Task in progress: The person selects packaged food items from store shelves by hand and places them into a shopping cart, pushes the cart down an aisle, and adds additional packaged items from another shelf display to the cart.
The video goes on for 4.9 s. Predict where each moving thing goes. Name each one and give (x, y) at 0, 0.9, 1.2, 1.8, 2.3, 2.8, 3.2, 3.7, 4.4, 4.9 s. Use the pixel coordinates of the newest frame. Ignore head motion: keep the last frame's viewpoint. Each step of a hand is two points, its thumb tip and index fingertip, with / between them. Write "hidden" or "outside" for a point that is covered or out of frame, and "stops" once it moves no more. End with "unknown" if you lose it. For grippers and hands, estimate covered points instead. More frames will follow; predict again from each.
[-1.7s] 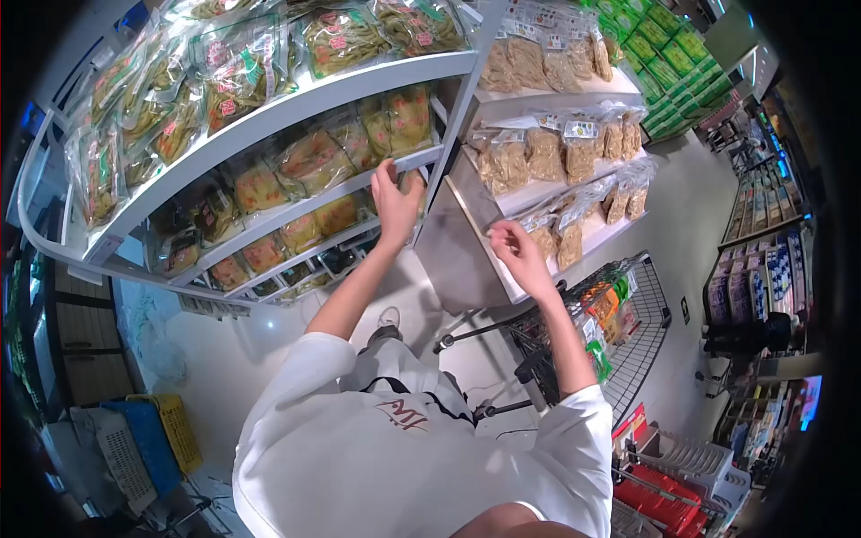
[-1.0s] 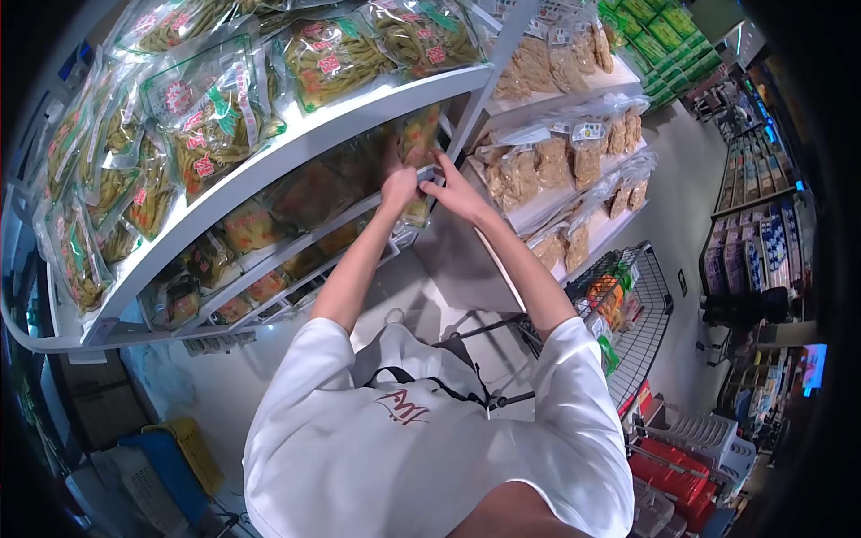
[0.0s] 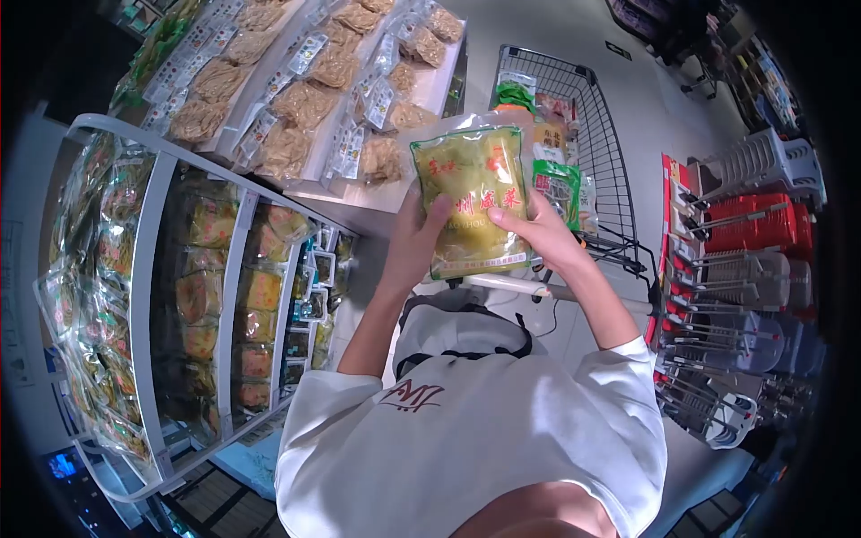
yellow pickled mustard greens pouch: (474, 199) (485, 151) (469, 181) (449, 162) (552, 198) (584, 168) (557, 131) (548, 135) stops
left hand: (448, 198)/(440, 173) (510, 191)/(489, 165) (452, 173)/(456, 156) (452, 183)/(452, 161) (525, 186)/(519, 160) (579, 161)/(569, 159) (549, 131)/(539, 125) (545, 134)/(539, 150) (260, 240)/(266, 243) (210, 229)/(208, 242)
right hand: (493, 210)/(488, 190) (493, 250)/(505, 182) (518, 197)/(530, 174) (456, 215)/(498, 161) (573, 191)/(571, 186) (599, 161)/(600, 160) (575, 135)/(579, 130) (589, 150)/(585, 156) (286, 207)/(299, 215) (226, 223)/(220, 201)

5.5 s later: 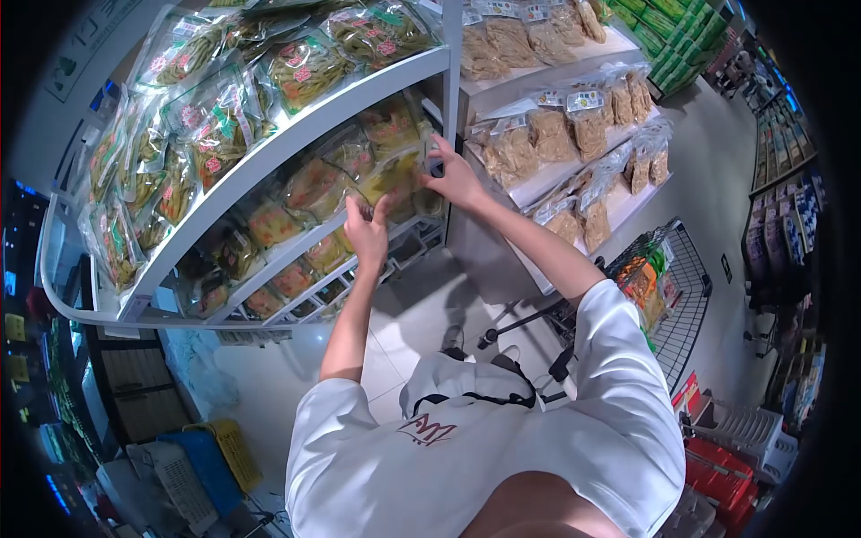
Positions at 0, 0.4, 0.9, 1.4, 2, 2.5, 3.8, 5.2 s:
yellow pickled mustard greens pouch: (398, 186) (540, 211) (670, 385) (679, 407) (710, 395) (682, 412) (647, 413) (655, 310)
left hand: (384, 199)/(368, 203) (514, 210)/(511, 204) (655, 392)/(674, 354) (663, 417)/(679, 384) (693, 443)/(699, 413) (690, 421)/(690, 416) (659, 420)/(670, 397) (655, 310)/(650, 299)
right hand: (421, 178)/(434, 139) (572, 230)/(559, 222) (671, 412)/(671, 398) (674, 439)/(678, 422) (677, 453)/(703, 444) (669, 458)/(677, 444) (662, 441)/(667, 426) (660, 331)/(661, 332)

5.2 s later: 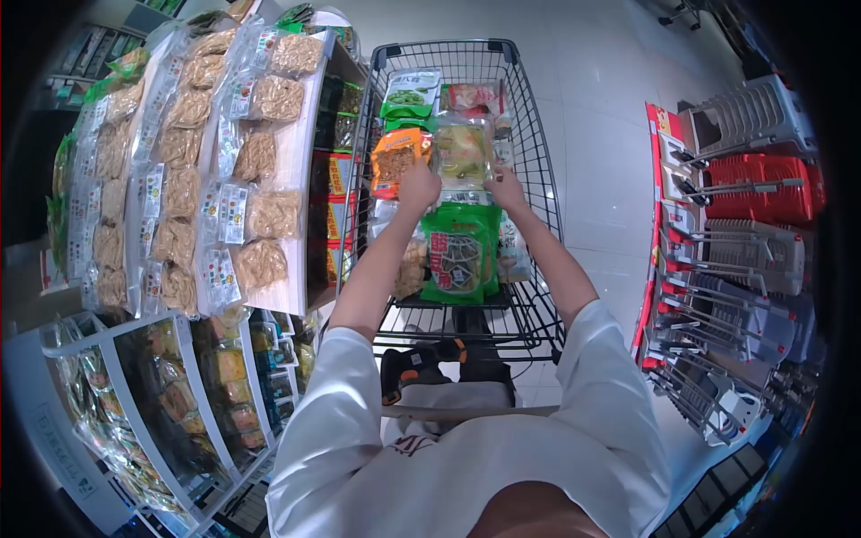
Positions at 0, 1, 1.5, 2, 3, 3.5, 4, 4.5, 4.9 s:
brownish pickled vegetable pouch: (179, 401) (179, 401) (179, 401) (176, 402) (191, 388) (270, 386) (381, 408) (466, 423) (464, 420)
left hand: (437, 175)/(422, 171) (219, 379)/(217, 374) (189, 428)/(186, 438) (178, 418)/(171, 424) (207, 419)/(207, 400) (256, 428)/(241, 393) (341, 415)/(330, 380) (397, 413)/(434, 386) (398, 405)/(426, 375)
right hand: (481, 178)/(492, 169) (255, 383)/(262, 379) (178, 396)/(173, 390) (179, 399)/(168, 381) (189, 411)/(191, 397) (287, 430)/(296, 396) (434, 450)/(456, 384) (517, 440)/(508, 386) (512, 438)/(498, 391)

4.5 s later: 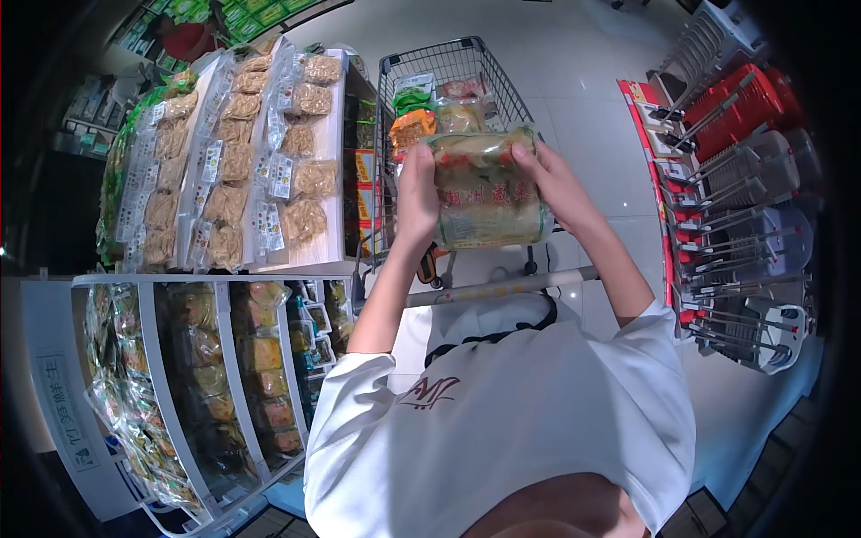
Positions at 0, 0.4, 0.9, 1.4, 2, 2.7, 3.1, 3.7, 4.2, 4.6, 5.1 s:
brownish pickled vegetable pouch: (484, 188) (483, 191) (441, 172) (452, 202) (444, 199) (436, 197) (463, 132) stops
wire shopping cart: (455, 148) (455, 148) (455, 148) (455, 148) (455, 148) (455, 148) (455, 148) (455, 148) (455, 148) (468, 188) (465, 179)
left hand: (421, 145)/(448, 149) (423, 155)/(442, 151) (442, 181)/(428, 156) (423, 188)/(419, 171) (408, 194)/(394, 175) (414, 192)/(430, 182) (449, 124)/(446, 124) (456, 180)/(453, 176) (456, 272)/(453, 255) (458, 273)/(455, 255) (531, 313)/(540, 302)
right hand: (515, 144)/(502, 142) (513, 151)/(497, 148) (450, 232)/(453, 188) (482, 185)/(510, 198) (451, 181)/(453, 167) (453, 174)/(463, 158) (475, 118)/(475, 118) (534, 151)/(531, 148) (588, 223)/(559, 225) (606, 257)/(595, 249) (617, 273)/(611, 259)

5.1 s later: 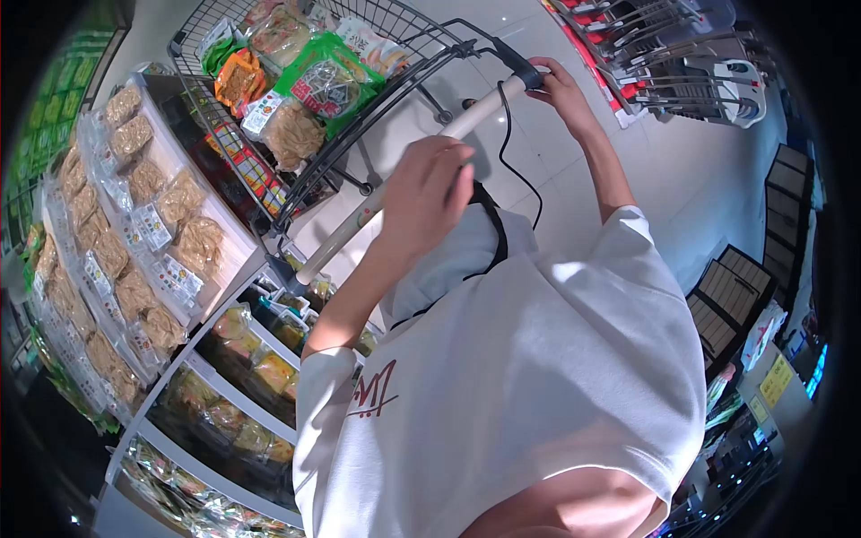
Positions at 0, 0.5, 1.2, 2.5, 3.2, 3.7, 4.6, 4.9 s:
black and orange barcode scanner: hidden hidden (504, 95) (466, 99) (488, 68) (498, 47) (408, 83) (386, 99)
left hand: (469, 172)/(472, 153) (543, 108)/(539, 103) (586, 92)/(582, 86) (472, 102)/(474, 107) (472, 82)/(468, 88) (543, 162)/(529, 133) (336, 137)/(326, 140) (341, 141)/(330, 141)
right hand: (544, 72)/(528, 60) (520, 104)/(523, 94) (530, 89)/(509, 95) (540, 132)/(525, 139) (561, 74)/(551, 75) (504, 40)/(477, 55) (432, 97)/(422, 80) (429, 104)/(401, 75)

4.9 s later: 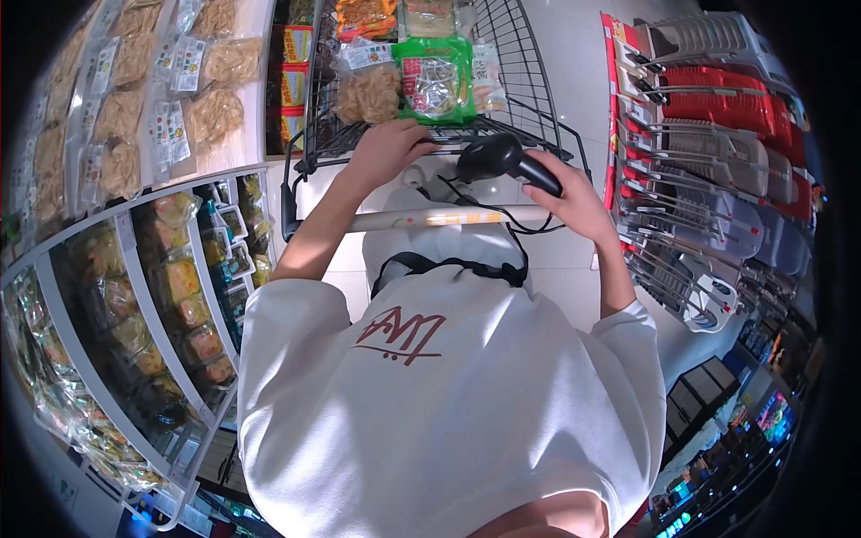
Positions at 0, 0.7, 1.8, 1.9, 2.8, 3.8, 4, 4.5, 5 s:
wire shopping cart: (424, 67) (432, 69) (436, 55) (433, 57) (455, 11) outside outside outside outside
black and orange barcode scanner: (509, 163) (690, 109) (530, 106) stops
left hand: (433, 150)/(422, 141) (431, 150)/(425, 137) (404, 203)/(390, 201) (404, 201)/(386, 215) (509, 120)/(497, 137) outside outside outside unknown
right hand: (531, 192)/(528, 154) (678, 108)/(673, 96) (596, 161)/(605, 151) (595, 176)/(595, 174) (626, 86)/(619, 102) outside outside outside unknown

